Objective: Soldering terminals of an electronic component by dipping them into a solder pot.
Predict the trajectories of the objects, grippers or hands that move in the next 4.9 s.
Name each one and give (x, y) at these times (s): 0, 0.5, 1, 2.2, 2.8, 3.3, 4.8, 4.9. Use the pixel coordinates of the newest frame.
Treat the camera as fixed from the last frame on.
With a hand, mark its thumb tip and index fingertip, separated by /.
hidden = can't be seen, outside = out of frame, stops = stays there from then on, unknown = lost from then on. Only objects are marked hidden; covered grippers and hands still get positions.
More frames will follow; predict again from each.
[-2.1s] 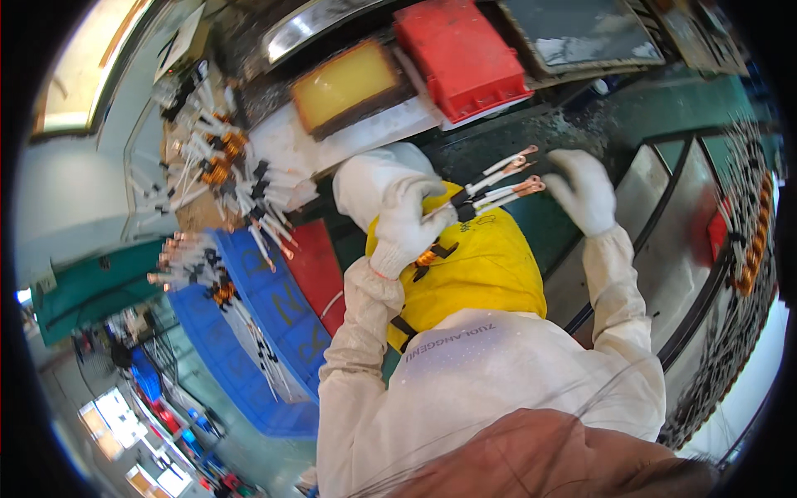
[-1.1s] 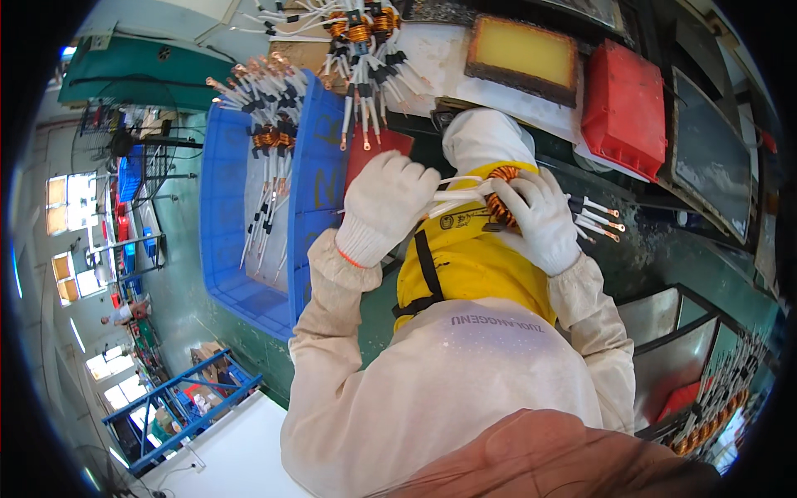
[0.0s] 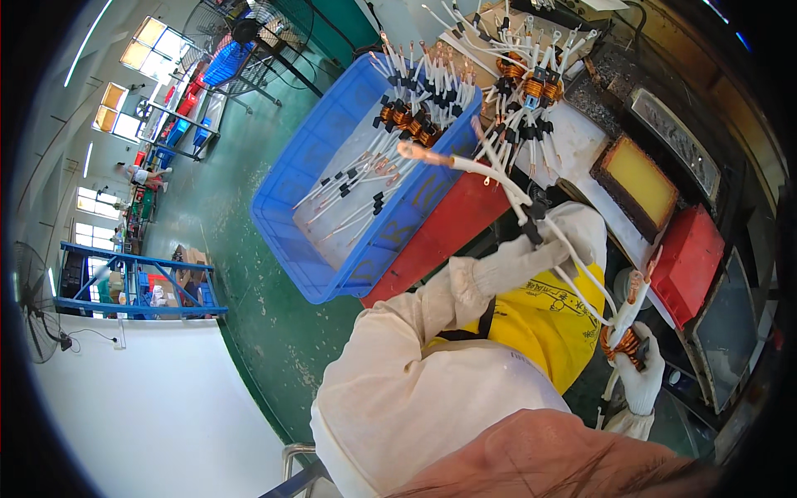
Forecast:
copper toroidal coil with white leads: (621, 345) (594, 274) (586, 273) (589, 279) (592, 276) stops
left hand: (563, 243)/(577, 249) (512, 241)/(511, 251) (580, 198)/(588, 203) (463, 183)/(473, 182) (435, 135)/(458, 153) (424, 149)/(446, 163) (510, 223)/(510, 238) (525, 286)/(524, 295)
right hand: (624, 357)/(636, 328) (590, 283)/(602, 255) (575, 283)/(592, 253) (579, 289)/(597, 262) (581, 286)/(599, 261) (593, 281)/(604, 257) (584, 281)/(606, 264) (580, 278)/(603, 261)

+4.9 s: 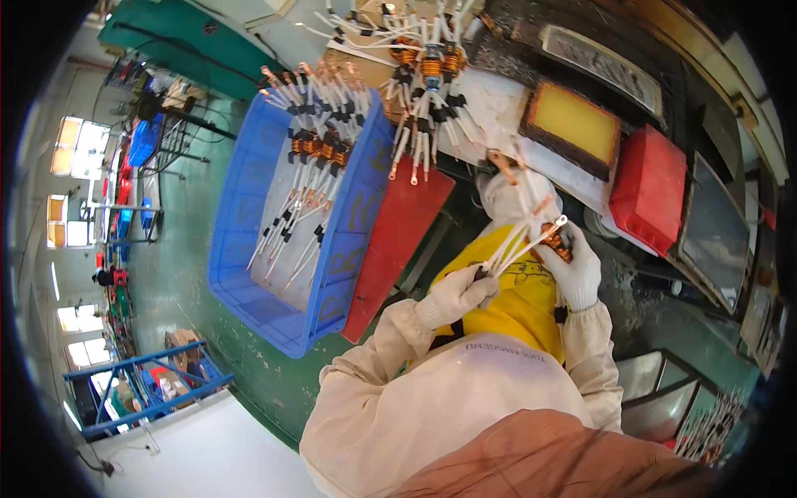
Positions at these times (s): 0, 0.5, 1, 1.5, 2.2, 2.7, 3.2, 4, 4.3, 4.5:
copper toroidal coil with white leads: (555, 242) (556, 250) (556, 239) (556, 242) (559, 248) (650, 210) (669, 175) (658, 166) stops
left hand: (487, 277)/(489, 286) (465, 256)/(469, 266) (479, 271)/(483, 275) (475, 274)/(477, 279) (444, 231)/(451, 253) (534, 186)/(545, 198) (592, 175)/(598, 190) (578, 158)/(592, 171) stops
right hand: (543, 248)/(562, 222) (567, 247)/(584, 217) (550, 219)/(533, 221) (556, 216)/(540, 212) (547, 270)/(574, 222) (644, 225)/(665, 183) (671, 193)/(668, 147) (665, 182)/(648, 140) stops

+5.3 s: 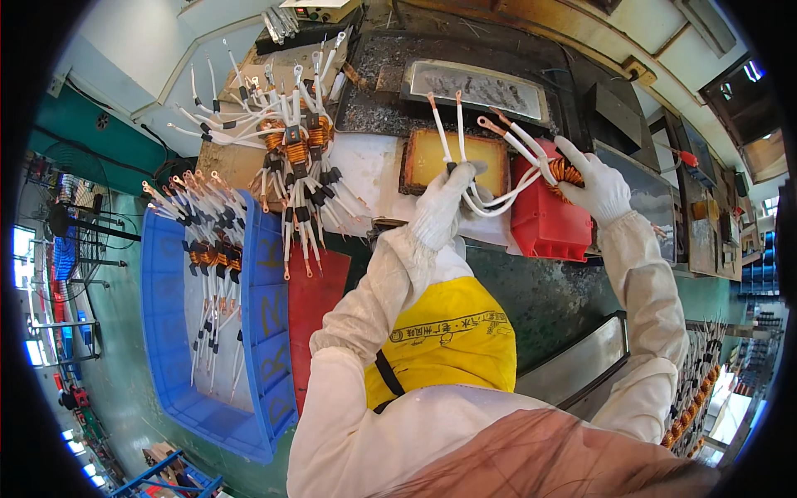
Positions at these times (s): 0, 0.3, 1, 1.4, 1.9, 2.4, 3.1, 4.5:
copper toroidal coil with white leads: (564, 174) (559, 146) (552, 130) (550, 124) stops
left hand: (467, 165)/(481, 169) (475, 131)/(487, 138) (485, 121)/(498, 133) (483, 120)/(494, 130) (479, 115)/(489, 125) (474, 109)/(486, 119) (470, 107)/(484, 115) (468, 104)/(483, 112)
right hand: (567, 186)/(557, 141) (559, 154)/(556, 111) (546, 130)/(544, 97) stops

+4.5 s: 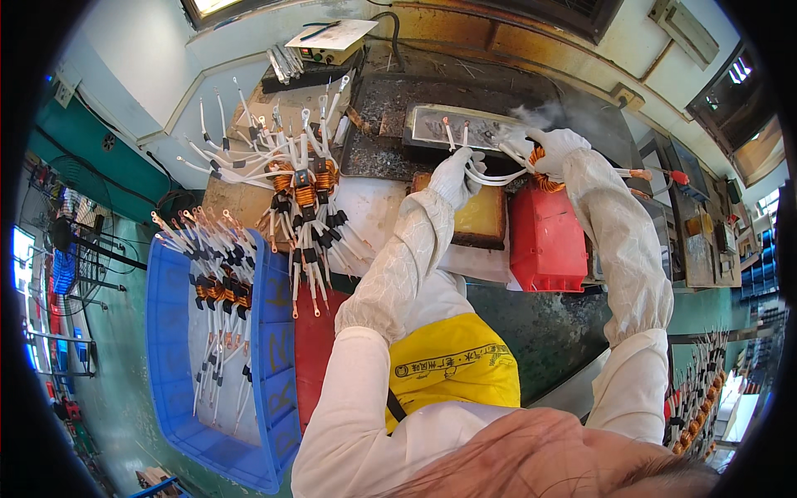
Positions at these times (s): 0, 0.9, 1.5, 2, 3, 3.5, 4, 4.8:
copper toroidal coil with white leads: (542, 163) (542, 163) (541, 162) (542, 163) (542, 162) (545, 164) (544, 172) (574, 219)
left hand: (466, 148)/(480, 154) (464, 147)/(476, 154) (463, 147)/(474, 154) (464, 147)/(476, 153) (462, 146)/(475, 153) (468, 147)/(480, 154) (470, 152)/(480, 161) (490, 172)/(496, 173)
right hand: (537, 165)/(532, 134) (539, 164)/(532, 134) (538, 166)/(532, 134) (537, 164)/(532, 134) (538, 164)/(531, 134) (542, 166)/(536, 132) (538, 168)/(540, 136) (564, 226)/(583, 213)

